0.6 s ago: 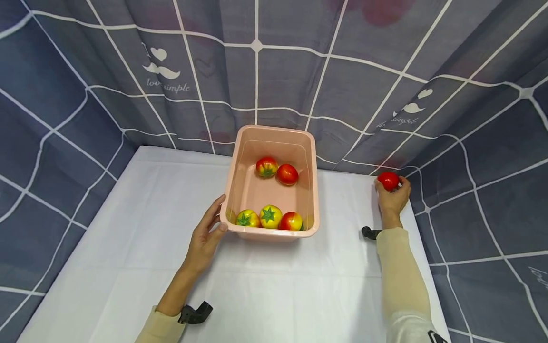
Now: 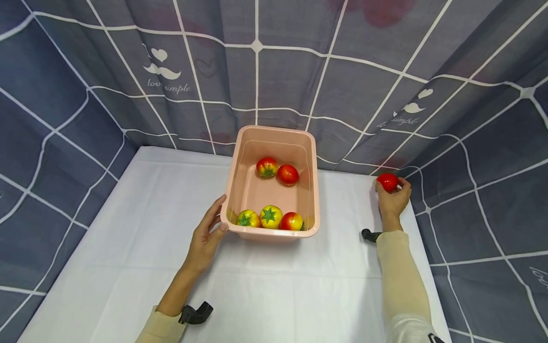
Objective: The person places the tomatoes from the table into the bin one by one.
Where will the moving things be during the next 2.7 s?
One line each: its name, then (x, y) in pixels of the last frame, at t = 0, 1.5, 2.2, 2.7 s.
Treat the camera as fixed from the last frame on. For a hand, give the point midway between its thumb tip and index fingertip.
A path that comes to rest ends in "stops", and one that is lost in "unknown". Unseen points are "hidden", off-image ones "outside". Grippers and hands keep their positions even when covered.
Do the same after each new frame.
red tomato: (388, 182) (359, 185) (328, 179) (299, 185)
right hand: (391, 181) (361, 186) (329, 181) (316, 183)

